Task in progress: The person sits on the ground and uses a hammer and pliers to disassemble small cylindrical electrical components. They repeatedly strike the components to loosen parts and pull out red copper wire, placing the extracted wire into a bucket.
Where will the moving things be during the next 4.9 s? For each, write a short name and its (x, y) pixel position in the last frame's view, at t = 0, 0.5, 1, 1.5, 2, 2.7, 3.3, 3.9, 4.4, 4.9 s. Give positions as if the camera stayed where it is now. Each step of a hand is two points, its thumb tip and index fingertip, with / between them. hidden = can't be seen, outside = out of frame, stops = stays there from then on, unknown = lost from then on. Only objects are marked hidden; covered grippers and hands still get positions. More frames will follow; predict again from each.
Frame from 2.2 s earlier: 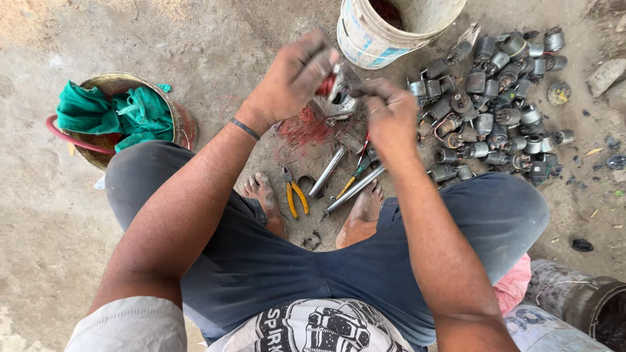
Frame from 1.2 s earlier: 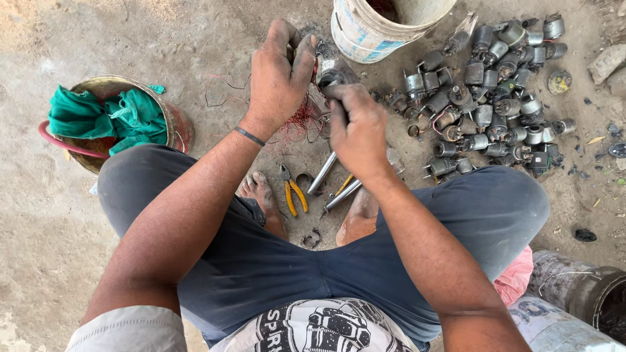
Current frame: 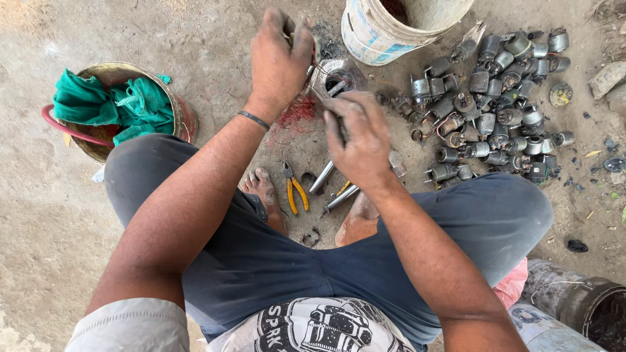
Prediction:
small plastic bobbin wound with red copper wire: (307, 53) (311, 54) (306, 50) (305, 47) (318, 59) (327, 74) (327, 61) (326, 46) (292, 16) hidden
loose tangle of red copper wire: (296, 113) (303, 113) (299, 114) (301, 114) (303, 111) (310, 118) (302, 129) (307, 113) (290, 100) hidden
left hand: (303, 22)/(287, 34) (306, 26)/(290, 39) (307, 27)/(290, 37) (305, 21)/(291, 33) (315, 30)/(298, 42) (325, 42)/(305, 51) (333, 63)/(319, 51) (326, 11)/(323, 31) outside/(283, 2) (345, 50)/(322, 35)
right hand: (327, 112)/(330, 101) (343, 101)/(351, 78) (350, 98)/(350, 82) (360, 91)/(359, 81) (354, 97)/(362, 76) (331, 108)/(329, 99) (354, 84)/(354, 72) (359, 88)/(348, 82) (356, 98)/(359, 74) (341, 82)/(348, 75)

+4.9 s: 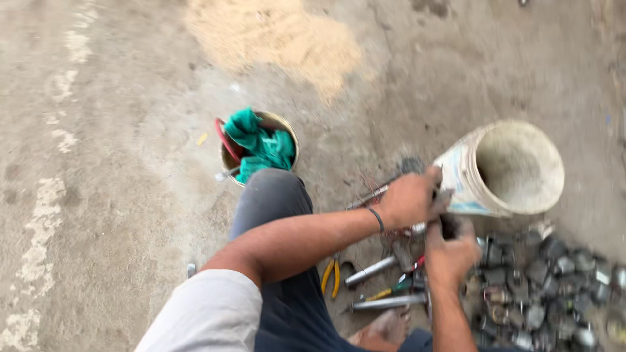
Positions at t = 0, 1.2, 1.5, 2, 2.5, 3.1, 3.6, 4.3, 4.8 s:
small plastic bobbin wound with red copper wire: hidden (438, 182) (432, 185) (433, 187) (433, 188) (438, 206) (443, 221) (433, 180) (446, 207)
loose tangle of red copper wire: hidden (403, 224) (404, 223) (393, 231) (404, 221) (401, 231) (400, 238) (405, 219) (400, 231)
left hand: (451, 196)/(435, 178) (445, 188)/(437, 170) (448, 186)/(434, 175) (457, 221)/(451, 205) (440, 165)/(428, 166) (448, 211)/(436, 184) (460, 204)/(449, 195) (438, 158)/(429, 156) (462, 210)/(451, 192)
right hand: (436, 215)/(443, 213) (454, 244)/(451, 225) (462, 243)/(456, 220) (463, 235)/(463, 226) (427, 247)/(421, 242) (434, 231)/(434, 223) (444, 231)/(440, 220) (437, 245)/(431, 236) (450, 235)/(455, 228)

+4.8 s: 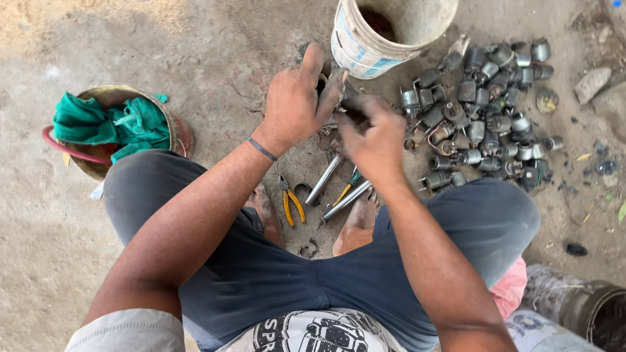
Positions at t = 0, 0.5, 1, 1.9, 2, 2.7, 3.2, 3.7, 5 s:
small plastic bobbin wound with red copper wire: (328, 86) (342, 116) (297, 72) (319, 83) (308, 70) (311, 81) (323, 83) (341, 96) (320, 91)
loose tangle of red copper wire: (298, 139) (303, 153) (286, 121) (314, 132) (309, 123) (302, 133) (302, 141) (303, 149) (301, 130)
left hand: (344, 79)/(323, 65) (351, 109)/(339, 91) (284, 38)/(280, 43) (333, 70)/(309, 66) (319, 53)/(297, 58) (318, 54)/(299, 54) (352, 88)/(311, 67) (342, 90)/(332, 71) (320, 62)/(311, 70)
right hand: (347, 114)/(348, 103) (361, 110)/(352, 98) (328, 132)/(316, 121) (333, 109)/(338, 103) (330, 110)/(331, 101) (298, 152)/(292, 161) (334, 118)/(342, 104) (358, 96)/(352, 82) (331, 114)/(329, 111)

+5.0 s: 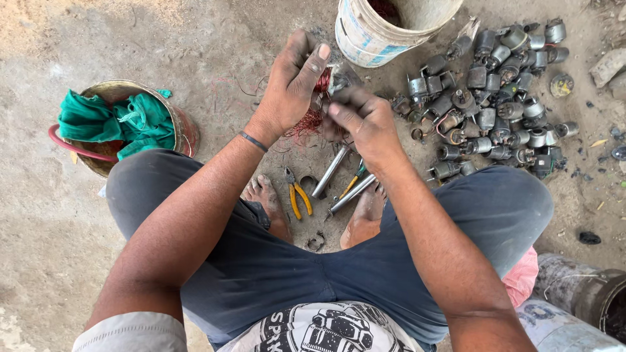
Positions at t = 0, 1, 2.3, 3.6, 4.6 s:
small plastic bobbin wound with red copper wire: (324, 80) (330, 87) (362, 71) (365, 93) (369, 93)
loose tangle of red copper wire: (305, 121) (330, 137) (336, 122) (351, 142) (348, 141)
left hand: (323, 50)/(315, 59) (338, 62)/(326, 62) (335, 85)/(347, 65) (341, 107)/(349, 84) (307, 80)/(325, 19)
right hand: (336, 104)/(334, 101) (365, 75)/(366, 93) (362, 84)/(376, 64) (365, 107)/(379, 86) (363, 109)/(375, 87)

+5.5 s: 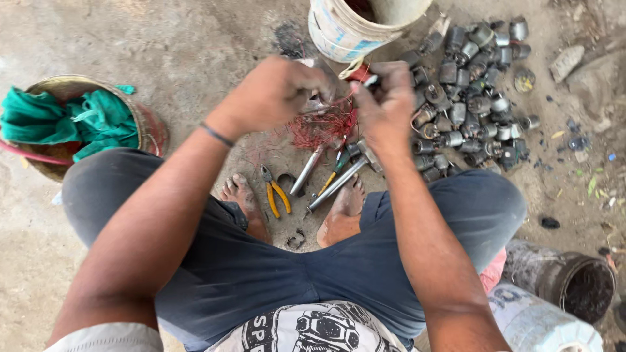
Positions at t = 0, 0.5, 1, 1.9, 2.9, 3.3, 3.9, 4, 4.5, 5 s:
small plastic bobbin wound with red copper wire: (359, 73) (335, 93) (339, 92) (344, 91) (342, 101) (323, 119) (359, 87) (363, 83) (354, 86) (341, 95)
loose tangle of red copper wire: (325, 125) (324, 139) (317, 152) (325, 140) (326, 135) (341, 146) (346, 140) (346, 139) (340, 137) (330, 140)
left hand: (300, 91)/(319, 91) (279, 75)/(307, 22) (350, 101)/(367, 56) (294, 38)/(313, 40) (301, 55)/(312, 47) (232, 19)/(248, 17) (328, 106)/(337, 83) (330, 115)/(334, 103) (290, 107)/(321, 116) (278, 73)/(304, 27)
right hand: (346, 85)/(365, 68) (331, 108)/(341, 87) (340, 108)/(343, 83) (344, 99)/(351, 78) (343, 114)/(351, 91) (326, 132)/(332, 109) (359, 100)/(373, 79) (357, 93)/(373, 73) (347, 97)/(359, 80) (338, 109)/(350, 87)

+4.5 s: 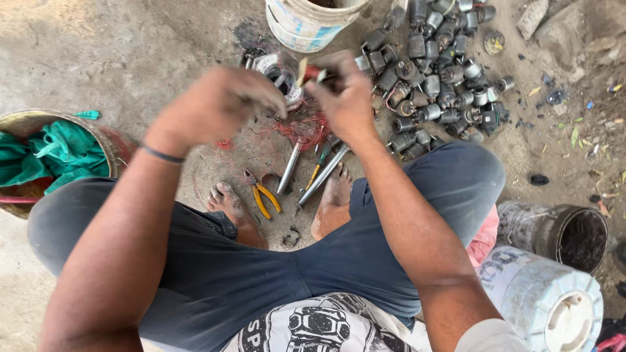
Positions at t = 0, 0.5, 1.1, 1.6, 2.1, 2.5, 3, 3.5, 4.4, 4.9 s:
small plastic bobbin wound with red copper wire: (311, 73) (297, 86) (291, 97) (289, 97) (308, 81) (290, 100) (301, 82) (304, 72) (313, 67) (292, 93)
loose tangle of red copper wire: (303, 128) (296, 133) (286, 133) (274, 136) (304, 136) (290, 129) (290, 127) (300, 127) (298, 117) (283, 127)
left hand: (247, 106)/(279, 111) (230, 73)/(244, 21) (233, 47)/(256, 31) (162, 25)/(174, 27) (282, 111)/(293, 38) (259, 73)/(269, 67) (227, 69)/(241, 50) (293, 86)/(290, 68) (207, 59)/(224, 12) (270, 75)/(274, 70)
right hand: (307, 86)/(315, 67) (297, 100)/(305, 75) (295, 111)/(301, 92) (294, 114)/(300, 87) (307, 96)/(314, 76) (293, 112)/(297, 94) (302, 97)/(312, 75) (305, 80)/(310, 59) (312, 82)/(323, 58) (295, 108)/(299, 81)

